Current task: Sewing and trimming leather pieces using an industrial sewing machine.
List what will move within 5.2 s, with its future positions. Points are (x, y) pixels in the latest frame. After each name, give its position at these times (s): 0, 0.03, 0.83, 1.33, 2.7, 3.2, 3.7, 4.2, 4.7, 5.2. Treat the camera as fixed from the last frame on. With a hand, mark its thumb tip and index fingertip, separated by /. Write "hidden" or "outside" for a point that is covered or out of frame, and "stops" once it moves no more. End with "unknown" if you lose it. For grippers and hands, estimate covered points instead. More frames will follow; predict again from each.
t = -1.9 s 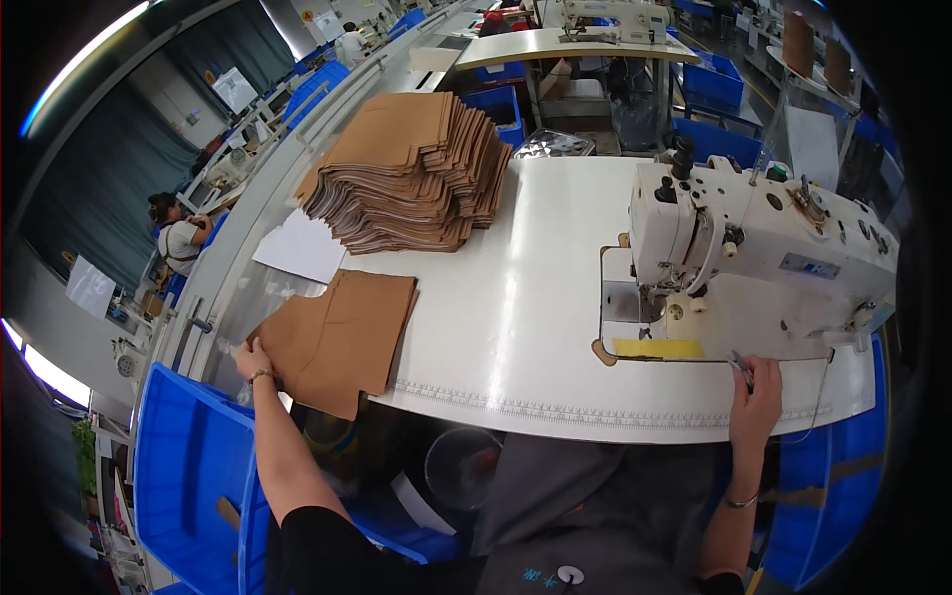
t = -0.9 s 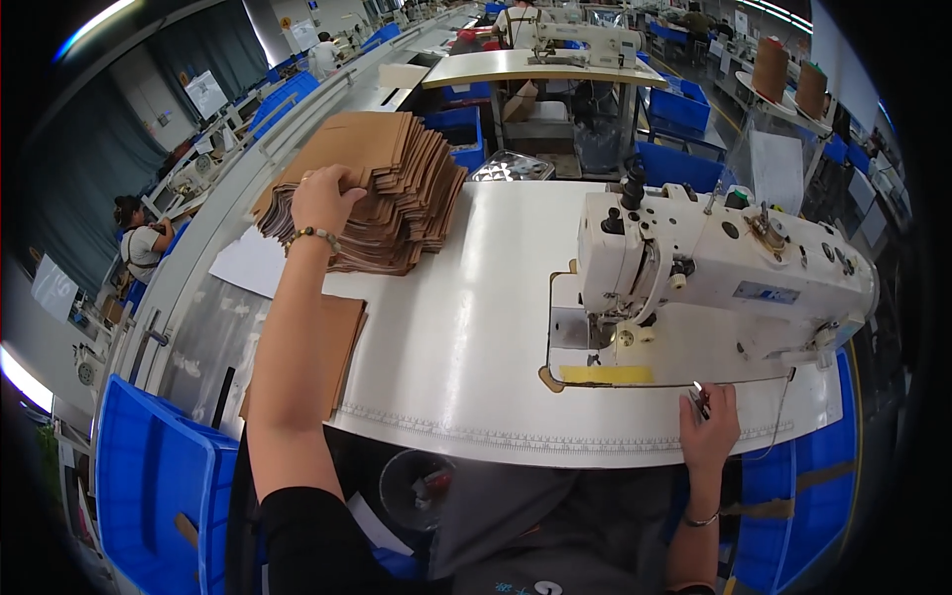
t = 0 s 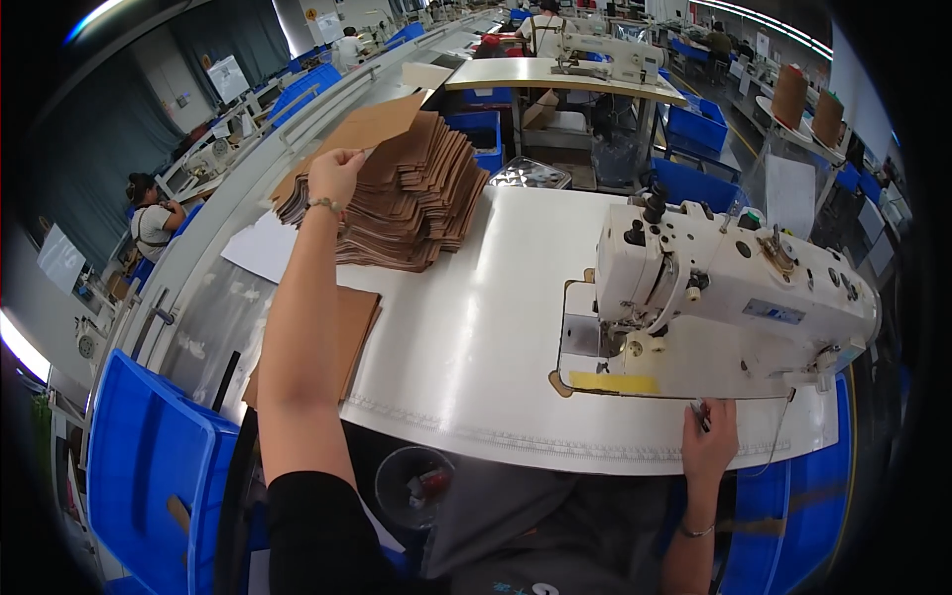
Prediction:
brown leather panel: (367, 126) (365, 118) (445, 305) (465, 379) (580, 346) (586, 343) stops
red and black thread snips: (702, 415) (702, 417) (677, 438) (584, 418) hidden hidden hidden hidden hidden hidden
left hand: (361, 153)/(361, 154) (357, 145)/(358, 149) (474, 412)/(474, 407) (514, 482)/(512, 472) (590, 420)/(599, 367) (598, 416)/(605, 363) stops
right hand: (690, 413)/(702, 402) (691, 412)/(702, 402) (670, 429)/(676, 422) (579, 423)/(571, 381) (826, 357)/(827, 351) unknown

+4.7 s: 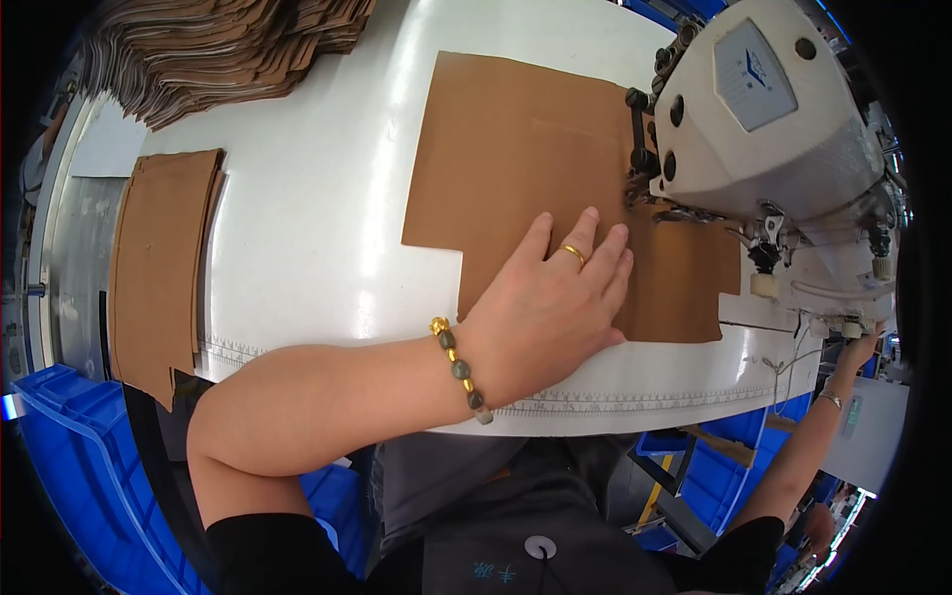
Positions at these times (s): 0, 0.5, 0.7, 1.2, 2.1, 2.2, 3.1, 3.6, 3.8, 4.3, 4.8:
brown leather panel: (580, 201) (582, 199) (585, 205) (594, 215) (590, 215) (590, 216) (592, 219) (589, 212) (590, 211) (598, 205) (594, 196)
red and black thread snips: hidden hidden (706, 328) (688, 297) (711, 289) (722, 295) (785, 338) stops
left hand: (611, 333)/(623, 254) (600, 328)/(617, 253) (591, 329)/(613, 252) (583, 330)/(608, 249) (586, 330)/(609, 249) (585, 331)/(609, 250) (582, 331)/(607, 249) (580, 331)/(607, 250) (582, 331)/(608, 250) (583, 325)/(613, 243) (587, 319)/(614, 237)
right hand: (878, 323)/(876, 312) (828, 331)/(823, 333) (690, 299)/(686, 279) (653, 262)/(670, 258) (676, 264)/(667, 250) (692, 265)/(684, 250) (636, 297)/(662, 211) (626, 302)/(645, 242) (623, 296)/(645, 234) (628, 289)/(655, 231) (626, 276)/(651, 243)

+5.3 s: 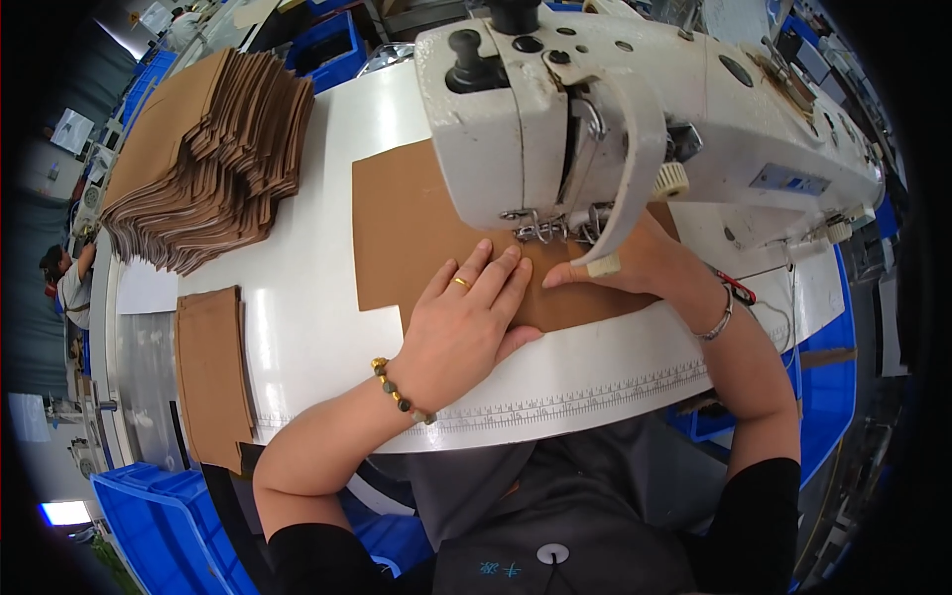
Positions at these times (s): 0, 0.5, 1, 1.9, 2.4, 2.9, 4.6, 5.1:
brown leather panel: (503, 235) (505, 231) (507, 229) (477, 366) (478, 365) (482, 363) (488, 343) (468, 347)
red and black thread snips: (735, 289) (735, 289) (735, 289) (716, 305) (538, 434) (461, 428) (679, 321) (674, 331)
left hand: (529, 335)/(521, 264) (531, 329)/(522, 260) (530, 325)/(521, 257) (468, 416)/(450, 393) (449, 397)/(435, 390) (447, 400)/(431, 374) (387, 431)/(382, 429) (324, 427)/(333, 442)
right hand: (546, 287)/(576, 234) (547, 284)/(580, 240) (562, 299)/(586, 255) (732, 293)/(726, 277) (555, 413)/(557, 382) (492, 425)/(497, 406) (692, 299)/(696, 291) (680, 306)/(686, 299)

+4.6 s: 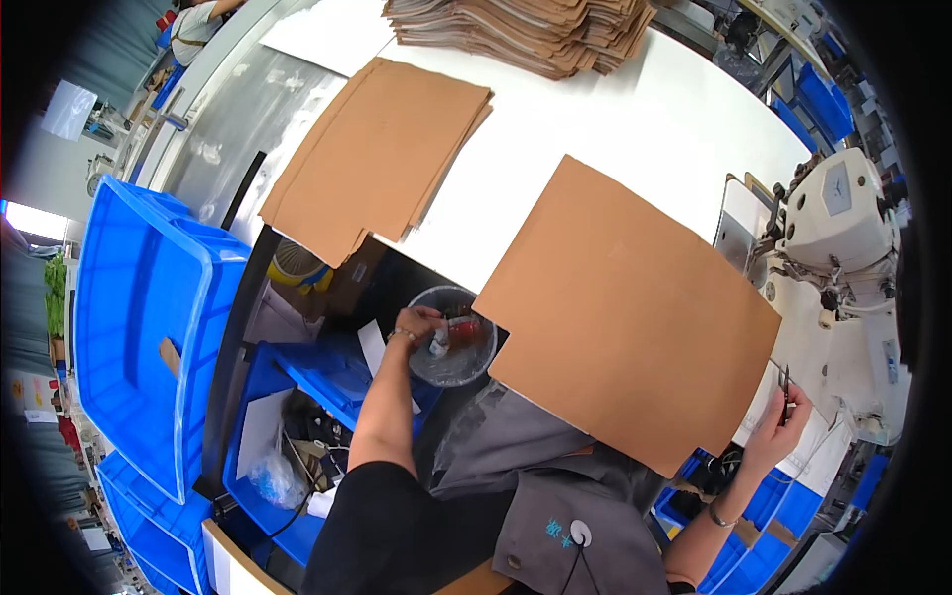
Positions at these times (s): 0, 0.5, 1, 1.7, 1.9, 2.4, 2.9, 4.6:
brown leather panel: (625, 312) (631, 304) (332, 108) (377, 150) (369, 142) (359, 130) (360, 143) (394, 152)
brown leather panel: outside outside outside outside outside outside outside (598, 105)
red and black thread snips: (785, 396) (782, 395) (781, 395) (781, 395) (781, 393) (781, 383) (776, 386) (787, 376)
left hand: (446, 323)/(439, 317) (523, 281)/(494, 301) (190, 99)/(194, 111) (338, 101)/(316, 83) (430, 135)/(408, 122) (433, 151)/(419, 135) (419, 155)/(419, 138) (615, 240)/(608, 234)
right hand: (784, 392)/(787, 389) (779, 389)/(782, 388) (777, 390)/(782, 388) (776, 389)/(782, 387) (774, 387)/(782, 385) (770, 375)/(780, 377) (767, 378)/(777, 377) (751, 392)/(778, 372)

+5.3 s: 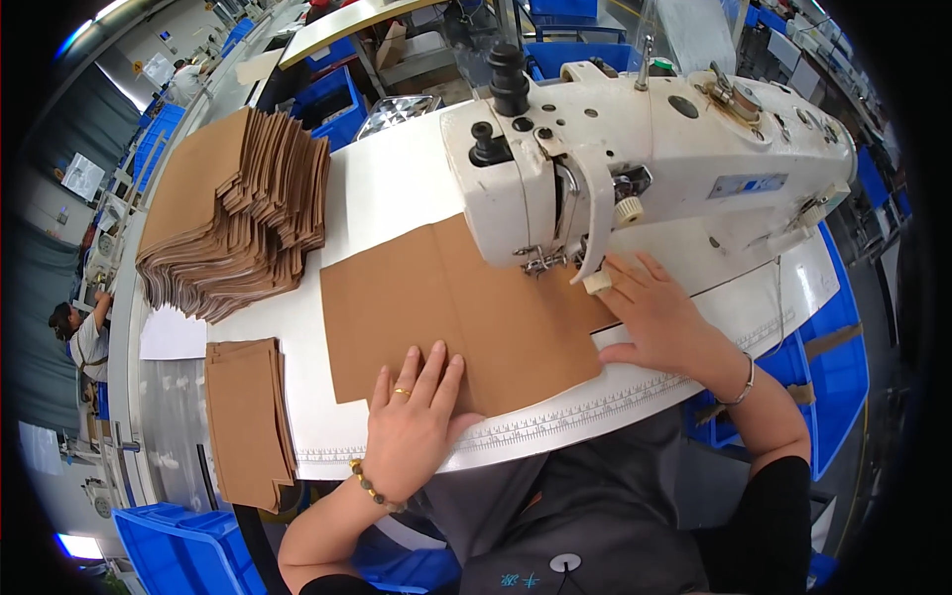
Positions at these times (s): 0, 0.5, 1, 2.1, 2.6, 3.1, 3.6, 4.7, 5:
brown leather panel: (464, 320) (518, 299) (516, 291) (509, 284) (506, 282) (493, 286) stops
left hand: (476, 417)/(452, 361) (541, 385)/(521, 324) (552, 370)/(536, 317) (524, 331)/(520, 296) (549, 361)/(526, 295) (557, 358)/(528, 294) stops
right hand: (602, 359)/(592, 278) (652, 348)/(648, 257) (627, 308)/(625, 255) (576, 314)/(559, 288) (603, 309)/(590, 276) (853, 102)/(848, 99) (867, 133)/(863, 131) (868, 148)/(858, 143) (866, 154)/(859, 144)

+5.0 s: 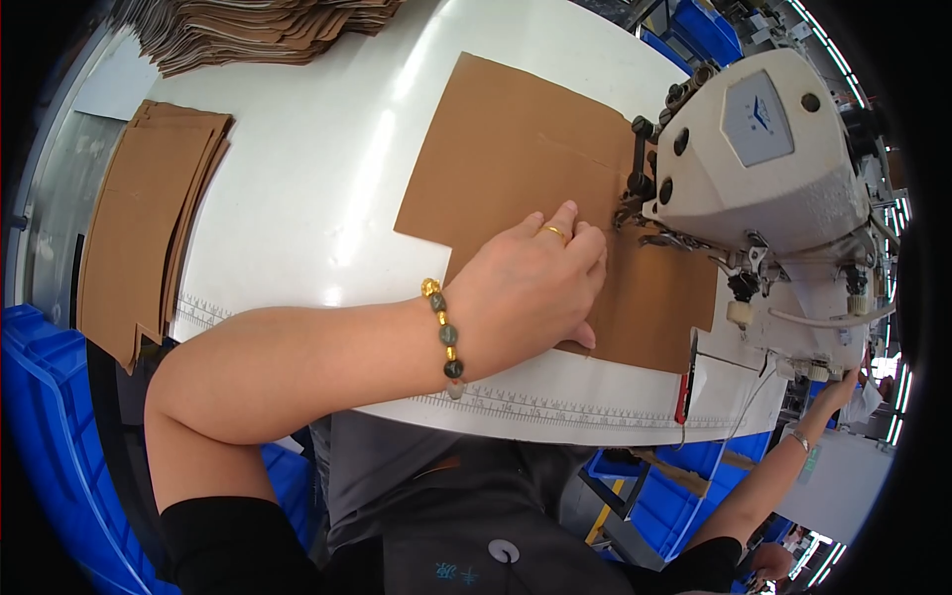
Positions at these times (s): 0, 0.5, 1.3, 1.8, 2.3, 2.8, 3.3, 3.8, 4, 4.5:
brown leather panel: (567, 211) (570, 213) (583, 241) (584, 238) (585, 235) (586, 233) (587, 228) (588, 226) (587, 218) (590, 213)
left hand: (579, 333)/(595, 247) (577, 319)/(580, 232) (563, 321)/(578, 223) (560, 318)/(581, 219) (564, 312)/(583, 214) unknown
right hand: (853, 366)/(853, 354) (845, 366)/(845, 353) (617, 290)/(617, 265) (607, 305)/(605, 286) (609, 302)/(616, 295) (611, 302)/(615, 288) (611, 296)/(612, 272) (614, 296)/(598, 249) (617, 293)/(605, 246) (623, 293)/(605, 248)

